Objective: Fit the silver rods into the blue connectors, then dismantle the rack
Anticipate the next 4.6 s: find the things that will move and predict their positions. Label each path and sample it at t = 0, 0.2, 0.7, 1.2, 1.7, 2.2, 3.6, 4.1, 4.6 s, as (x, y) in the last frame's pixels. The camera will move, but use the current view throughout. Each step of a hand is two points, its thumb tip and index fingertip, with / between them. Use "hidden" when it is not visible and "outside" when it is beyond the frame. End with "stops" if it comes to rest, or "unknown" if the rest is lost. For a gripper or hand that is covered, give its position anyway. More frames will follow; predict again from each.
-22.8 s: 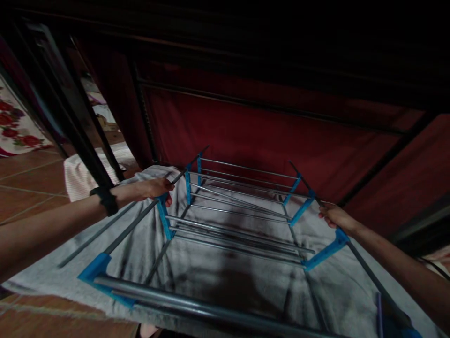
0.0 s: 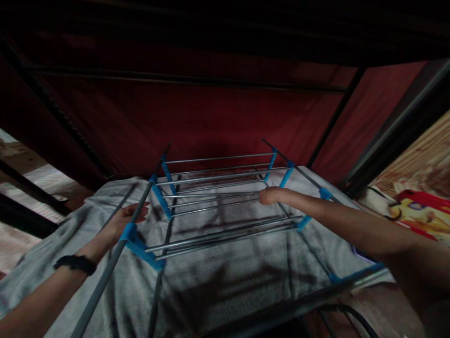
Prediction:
metal rack with blue connectors: (225, 227) (229, 227) (237, 222) (236, 215) (239, 214) hidden (237, 213) stops
left hand: (152, 210)/(149, 208) (136, 187)/(134, 186) (254, 210)/(259, 203) (268, 194)/(271, 191) (271, 193)/(273, 193) (271, 191)/(272, 190) (275, 192)/(274, 191) (276, 191)/(275, 188) (277, 191)/(276, 188)
right hand: (253, 199)/(256, 199) (282, 181)/(281, 182) (300, 183)/(296, 179) stops

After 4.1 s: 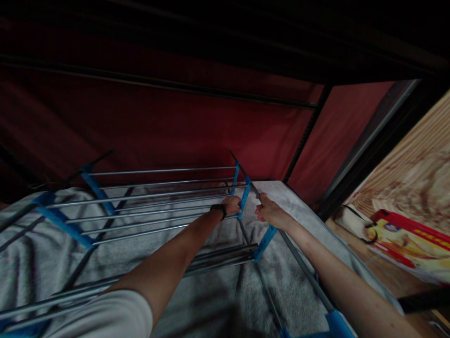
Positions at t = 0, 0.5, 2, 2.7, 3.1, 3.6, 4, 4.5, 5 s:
left hand: (240, 213)/(240, 209) (240, 212)/(240, 208) (242, 208)/(239, 205) (244, 205)/(240, 204) (244, 204)/(243, 200) (226, 215)/(231, 208) (240, 212)/(238, 211) (241, 212)/(238, 214) (240, 212)/(239, 210)
right hand: (256, 209)/(255, 200) (257, 209)/(254, 199) (245, 198)/(243, 194) (243, 198)/(240, 194) (243, 197)/(240, 193) (245, 197)/(243, 192) stops

